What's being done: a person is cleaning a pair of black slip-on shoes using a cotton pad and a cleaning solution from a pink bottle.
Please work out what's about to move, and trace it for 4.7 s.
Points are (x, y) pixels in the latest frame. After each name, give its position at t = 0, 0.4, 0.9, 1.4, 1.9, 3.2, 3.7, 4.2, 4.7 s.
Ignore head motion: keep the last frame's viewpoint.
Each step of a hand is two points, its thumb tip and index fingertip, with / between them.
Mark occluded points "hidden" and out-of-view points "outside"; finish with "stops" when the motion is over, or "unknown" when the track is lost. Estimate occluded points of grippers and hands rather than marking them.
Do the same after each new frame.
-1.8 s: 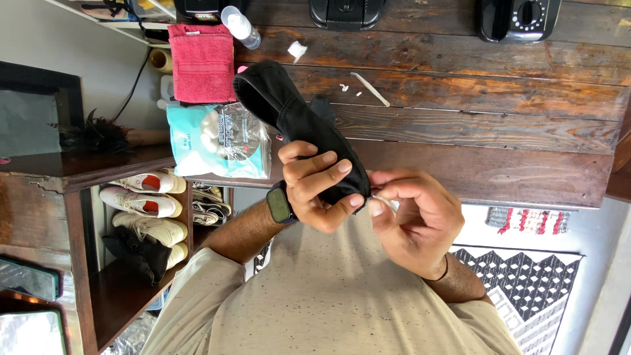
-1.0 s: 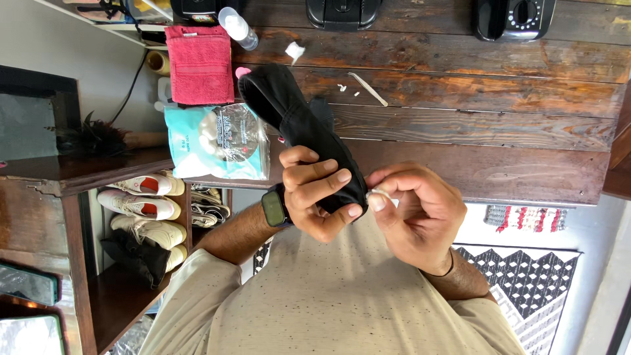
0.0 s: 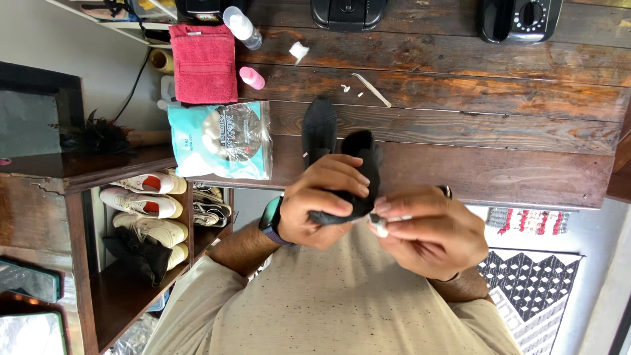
black slip-on shoe: (355, 179) (349, 182) (349, 186) (340, 177) (335, 164) (345, 161) (349, 165) (346, 160) (350, 155)
small white cotton pad: (378, 226) (378, 238) (379, 246) (382, 232) (364, 215) (380, 210) (402, 198) (395, 201) (384, 240)
left hand: (361, 214)/(349, 206) (365, 224)/(359, 221) (352, 239)/(365, 231) (351, 225)/(378, 211) (371, 207)/(390, 181) (377, 198)/(395, 178) (372, 205)/(388, 192) (375, 195)/(391, 177) (374, 169)/(375, 150)
right hand: (382, 232)/(389, 235) (376, 233)/(382, 235) (383, 242)/(379, 242) (382, 229)/(382, 227) (372, 208)/(366, 212) (390, 203)/(385, 208) (407, 192)/(403, 200) (400, 197)/(395, 198) (380, 240)/(380, 245)

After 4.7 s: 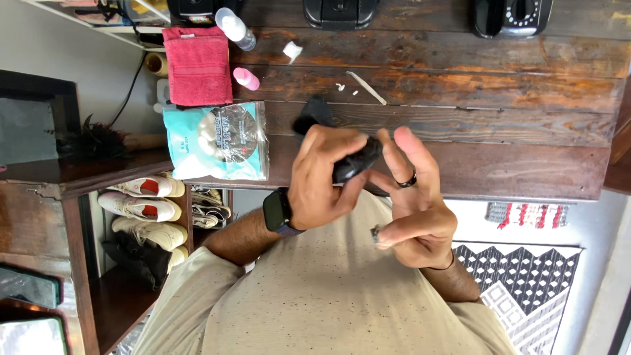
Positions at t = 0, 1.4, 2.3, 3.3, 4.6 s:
black slip-on shoe: (341, 152) (336, 183) (335, 180) (349, 190) (341, 177)
small white cotton pad: (377, 236) (376, 190) (360, 198) (385, 178) (369, 176)
left hand: (366, 165)/(366, 146) (339, 172)/(359, 109) (348, 173)/(355, 108) (374, 199)/(388, 130) (358, 162)/(367, 104)
right hand: (373, 236)/(373, 241) (375, 205)/(383, 184) (359, 202)/(365, 197) (383, 175)/(395, 178) (369, 176)/(377, 178)

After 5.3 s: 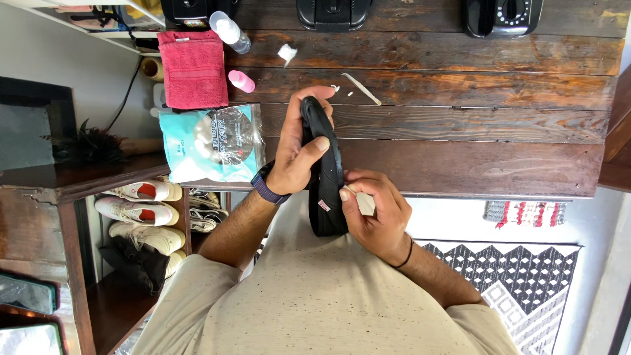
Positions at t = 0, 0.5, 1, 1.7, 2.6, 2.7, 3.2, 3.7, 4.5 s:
black slip-on shoe: (325, 168) (329, 175) (338, 182) (331, 178) (325, 169) (323, 168) (302, 166) (302, 164) (327, 174)
small white cotton pad: (346, 188) (352, 173) (365, 148) (381, 110) (347, 184) (344, 185) (360, 168) (361, 176) (363, 173)
left hand: (325, 140)/(327, 88) (338, 153)/(339, 93) (355, 170)/(358, 107) (346, 166)/(328, 76) (324, 143)/(309, 79) (322, 141)/(307, 80) (289, 140)/(298, 113) (262, 140)/(312, 97) (296, 112)/(354, 109)
right hand: (344, 187)/(348, 189) (349, 173)/(356, 174) (367, 145)/(371, 151) (384, 111)/(385, 114) (343, 184)/(349, 183) (343, 187)/(349, 184) (353, 170)/(349, 171) (362, 176)/(360, 175) (364, 173)/(371, 160)

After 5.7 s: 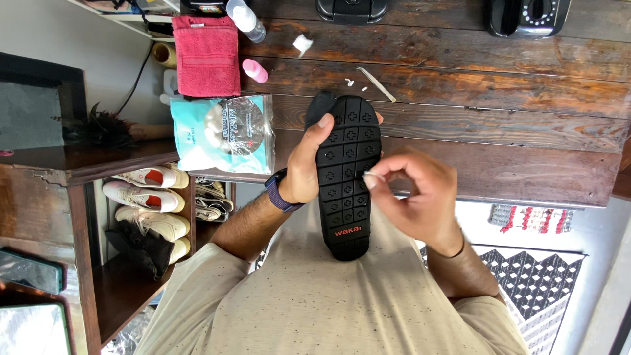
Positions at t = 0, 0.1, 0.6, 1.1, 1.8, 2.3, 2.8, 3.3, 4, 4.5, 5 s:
black slip-on shoe: (348, 176) (348, 175) (345, 175) (346, 172) (347, 173) (355, 176) (357, 190) (362, 181) (368, 174) (377, 168) (379, 164)
small white cotton pad: (371, 176) (369, 175) (409, 160) (377, 178) (363, 197) (419, 166) (420, 168) (415, 162) (399, 181) (375, 189) (368, 192)
left hand: (335, 117)/(361, 104) (334, 116)/(360, 105) (328, 111)/(367, 114) (324, 106)/(370, 111) (326, 105)/(372, 108) (344, 150)/(370, 89) (375, 208)/(381, 117) (378, 193)/(387, 123) (381, 182)/(382, 136) (385, 178)/(387, 134) (380, 179)/(387, 127)
right hand: (368, 173)/(372, 177) (368, 173)/(372, 174) (402, 166)/(405, 162) (377, 179)/(385, 170) (374, 196)/(373, 202) (430, 168)/(431, 165) (416, 172)/(424, 164) (413, 164)/(421, 159) (402, 176)/(405, 189) (390, 183)/(377, 189) (381, 193)/(369, 194)

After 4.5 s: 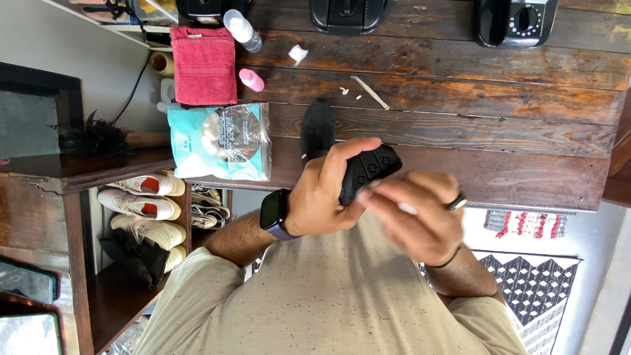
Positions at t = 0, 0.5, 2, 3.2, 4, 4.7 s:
black slip-on shoe: (368, 173) (370, 169) (363, 173) (346, 176) (352, 166) (362, 172)
small white cotton pad: (367, 193) (359, 196) (371, 181) (394, 159) (388, 165) (365, 191)
left hand: (376, 182)/(377, 140) (372, 184)/(377, 133) (369, 180)/(372, 138) (361, 204)/(357, 120) (365, 182)/(358, 131) (373, 184)/(382, 144)
right hand: (381, 188)/(368, 193) (372, 197)/(361, 199) (387, 176)/(374, 178) (397, 162)/(396, 156) (393, 160)/(389, 161) (370, 170)/(364, 178)

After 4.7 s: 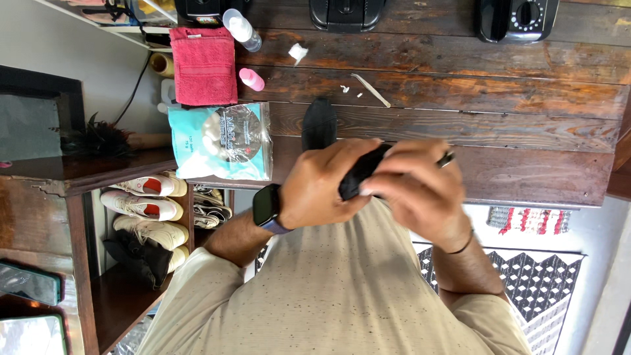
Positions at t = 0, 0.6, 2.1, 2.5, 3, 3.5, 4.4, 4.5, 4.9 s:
black slip-on shoe: (363, 172) (363, 181) (357, 178) (343, 184) (349, 186) (357, 200) (351, 186) stops
small white cotton pad: (366, 191) (377, 192) (379, 181) (408, 179) (406, 195) (410, 203) (374, 199) (369, 201) (396, 194)
left hand: (374, 184)/(383, 143) (379, 193)/(388, 153) (363, 184)/(373, 148) (359, 190)/(359, 124) (364, 226)/(367, 139) (373, 226)/(375, 166) (362, 206)/(358, 172) (361, 204)/(359, 171) (358, 214)/(353, 173)
right hand: (371, 170)/(365, 179) (382, 184)/(377, 186) (388, 172)/(382, 177) (403, 172)/(399, 175) (408, 190)/(403, 187) (418, 194)/(413, 194) (381, 196)/(379, 193) (376, 203)/(375, 199) (399, 188)/(400, 190)

